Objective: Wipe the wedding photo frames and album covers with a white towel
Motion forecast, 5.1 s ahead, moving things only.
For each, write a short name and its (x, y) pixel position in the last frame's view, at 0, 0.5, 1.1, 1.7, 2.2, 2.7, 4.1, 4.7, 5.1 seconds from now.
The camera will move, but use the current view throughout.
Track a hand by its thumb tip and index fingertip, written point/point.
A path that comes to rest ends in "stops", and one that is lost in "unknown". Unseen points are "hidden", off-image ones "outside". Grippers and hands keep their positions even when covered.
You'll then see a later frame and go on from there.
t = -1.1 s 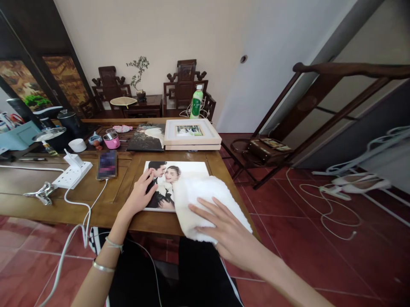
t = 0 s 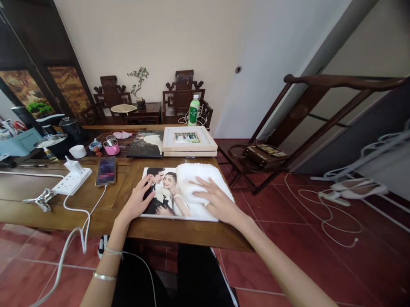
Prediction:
white fluffy towel: (202, 186) (204, 201) (197, 172) (205, 204) (201, 179) (204, 191) (197, 187) (191, 171) (190, 196)
right hand: (213, 204)/(191, 195) (217, 231)/(189, 224) (200, 181)/(185, 173) (223, 235)/(197, 230) (206, 196)/(187, 188) (216, 215)/(192, 210) (202, 210)/(181, 202) (192, 184)/(177, 176) (192, 222)/(171, 214)

